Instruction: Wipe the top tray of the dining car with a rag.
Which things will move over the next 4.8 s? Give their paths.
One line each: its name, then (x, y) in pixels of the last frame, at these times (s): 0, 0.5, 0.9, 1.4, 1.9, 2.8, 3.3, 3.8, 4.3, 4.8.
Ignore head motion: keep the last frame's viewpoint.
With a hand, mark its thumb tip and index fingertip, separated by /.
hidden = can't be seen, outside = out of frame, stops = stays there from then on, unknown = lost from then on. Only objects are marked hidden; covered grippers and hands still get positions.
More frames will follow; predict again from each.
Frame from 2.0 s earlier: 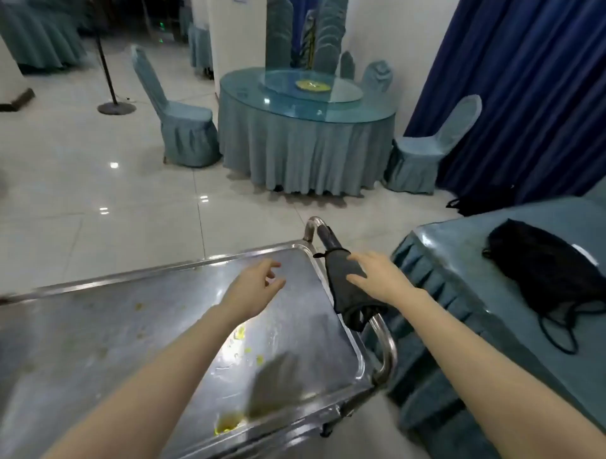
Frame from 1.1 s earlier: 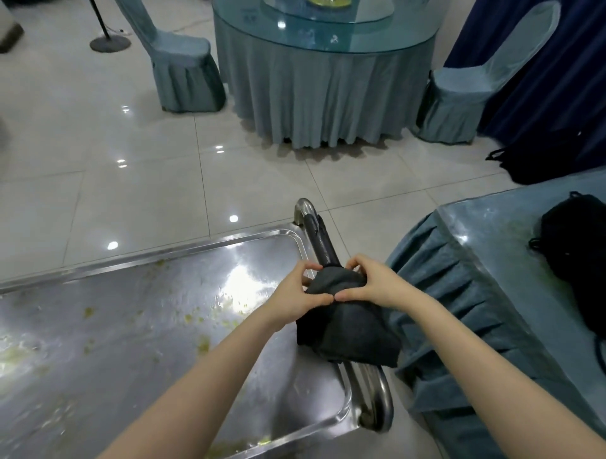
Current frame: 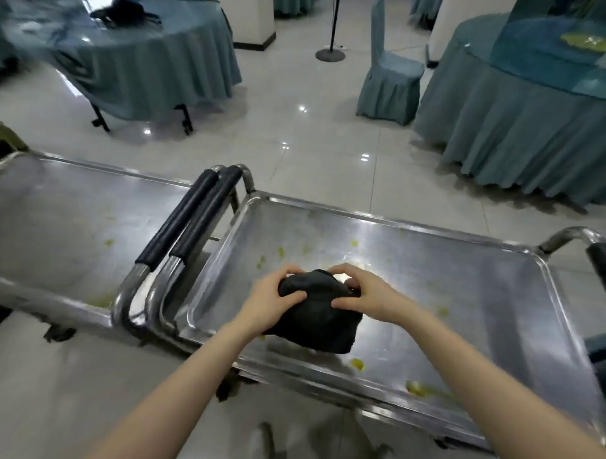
dark gray rag with hanging loop: (316, 312) (241, 306) (225, 317) (239, 261) (264, 248) (285, 304) (301, 277) (326, 266) (357, 269) (370, 312)
left hand: (304, 295)/(307, 276) (197, 266)/(209, 253) (198, 245)/(205, 228) (198, 249)/(211, 231) (200, 252)/(211, 237) (245, 282)/(247, 264) (248, 286)/(249, 267) (249, 290)/(257, 275) (296, 296)/(298, 276) (297, 296)/(298, 279)
right hand: (333, 303)/(326, 279) (255, 307)/(260, 279) (216, 334)/(212, 311) (217, 275)/(224, 256) (249, 254)/(258, 237) (274, 315)/(282, 291) (290, 286)/(299, 266) (315, 272)/(326, 254) (345, 273)/(356, 255) (359, 322)/(363, 297)

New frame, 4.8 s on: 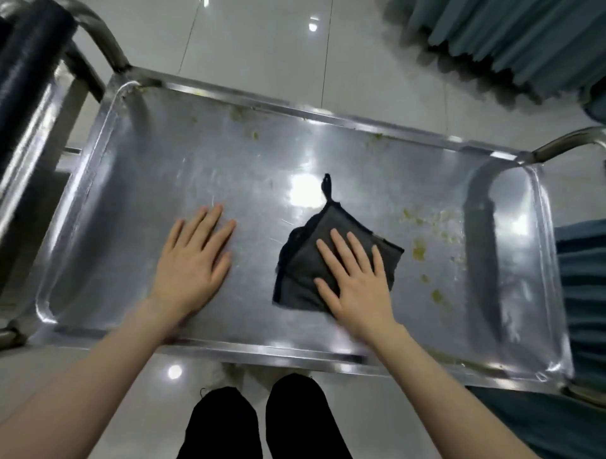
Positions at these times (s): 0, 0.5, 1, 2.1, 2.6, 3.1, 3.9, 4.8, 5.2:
dark gray rag with hanging loop: (333, 262) (368, 292) (391, 281) (486, 201) (511, 237) (496, 299) (521, 308) (413, 260) (506, 320)
left hand: (228, 251)/(228, 223) (315, 247)/(314, 220) (326, 249)/(318, 226) (409, 270)/(406, 238) (409, 269)/(408, 240) (413, 272)/(410, 241) (414, 272)/(408, 245) (312, 286)/(308, 258) (311, 287)/(305, 262)
right hand: (319, 277)/(324, 241) (352, 311)/(355, 273) (376, 299)/(381, 262) (469, 210)/(480, 188) (493, 243)/(506, 219) (478, 311)/(488, 279) (504, 305)/(524, 282) (392, 260)/(413, 235) (486, 311)/(511, 296)

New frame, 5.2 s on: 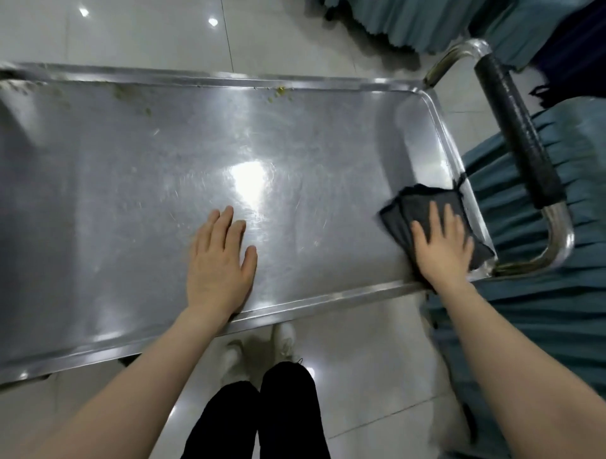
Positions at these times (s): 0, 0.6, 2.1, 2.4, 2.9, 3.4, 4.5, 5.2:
dark gray rag with hanging loop: (434, 227) (405, 233) (417, 272) (228, 304) (303, 284) (60, 333) (155, 239) (161, 180)
left hand: (249, 247)/(237, 226) (247, 247)/(239, 225) (229, 373)/(206, 338) (185, 381)/(160, 351) (80, 398)/(70, 368) outside outside outside
right hand: (416, 224)/(434, 207) (388, 241)/(404, 215) (412, 301)/(396, 274) (218, 342)/(194, 308) (294, 322)/(287, 291) (42, 389)/(30, 346) (124, 251)/(151, 216) (128, 187)/(157, 159)

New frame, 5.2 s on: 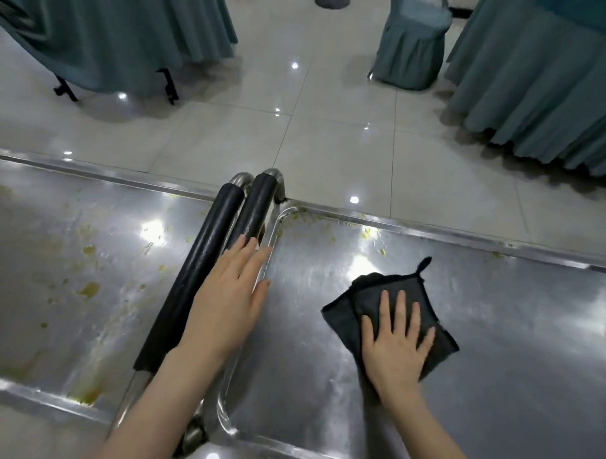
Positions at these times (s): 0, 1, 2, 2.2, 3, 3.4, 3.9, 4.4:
dark gray rag with hanging loop: (390, 320) (295, 235) (381, 244) (318, 234) (321, 233) (493, 266) (430, 259) (450, 261)
left hand: (268, 277)/(267, 247) (282, 279)/(268, 257) (285, 280)/(271, 257) (286, 281)/(272, 257) (291, 283)/(283, 262) (292, 285)/(280, 265) (378, 268)/(364, 251) (419, 278)/(405, 261)
right hand: (367, 320)/(385, 297) (270, 242)/(269, 218) (367, 244)/(371, 223) (302, 237)/(303, 214) (307, 236)/(311, 213) (476, 258)/(493, 240) (420, 260)/(424, 237) (434, 259)/(435, 237)

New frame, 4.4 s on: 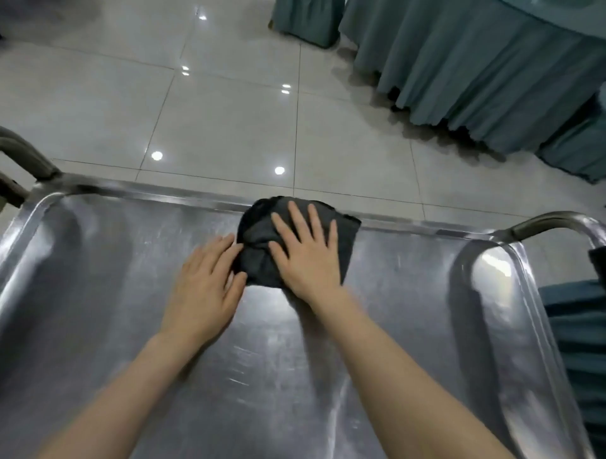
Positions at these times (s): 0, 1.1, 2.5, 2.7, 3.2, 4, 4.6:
dark gray rag with hanging loop: (295, 242) (456, 246) (476, 282) (392, 268) (157, 265) (74, 375) outside
left hand: (244, 272)/(237, 249) (342, 269)/(321, 246) (242, 326)/(222, 301) (220, 358)/(202, 321) (72, 425)/(75, 383) outside outside
right hand: (274, 243)/(279, 214) (443, 239)/(456, 216) (460, 281)/(469, 257) (371, 270)/(382, 241) (132, 281)/(141, 239) (40, 407)/(56, 347) outside

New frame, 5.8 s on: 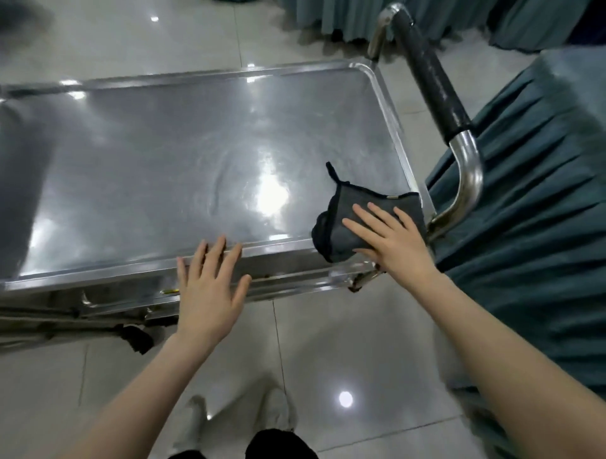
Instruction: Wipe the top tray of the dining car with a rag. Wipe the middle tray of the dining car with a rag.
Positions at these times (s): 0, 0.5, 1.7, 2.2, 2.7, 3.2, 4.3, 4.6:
dark gray rag with hanging loop: (365, 220) (285, 309) (176, 294) (187, 257) (171, 253) (146, 290) (102, 277) (116, 277)
left hand: (246, 276)/(237, 248) (198, 326)/(198, 295) (142, 325)/(138, 308) (143, 315)/(140, 300) (131, 326)/(129, 304) (110, 331)/(111, 311) (92, 332)/(88, 311) (101, 317)/(95, 300)
right hand: (359, 245)/(352, 217) (303, 325)/(293, 302) (173, 307)/(170, 291) (175, 266)/(173, 246) (154, 260)/(154, 241) (124, 306)/(122, 278) (80, 292)/(71, 272) (103, 290)/(92, 272)

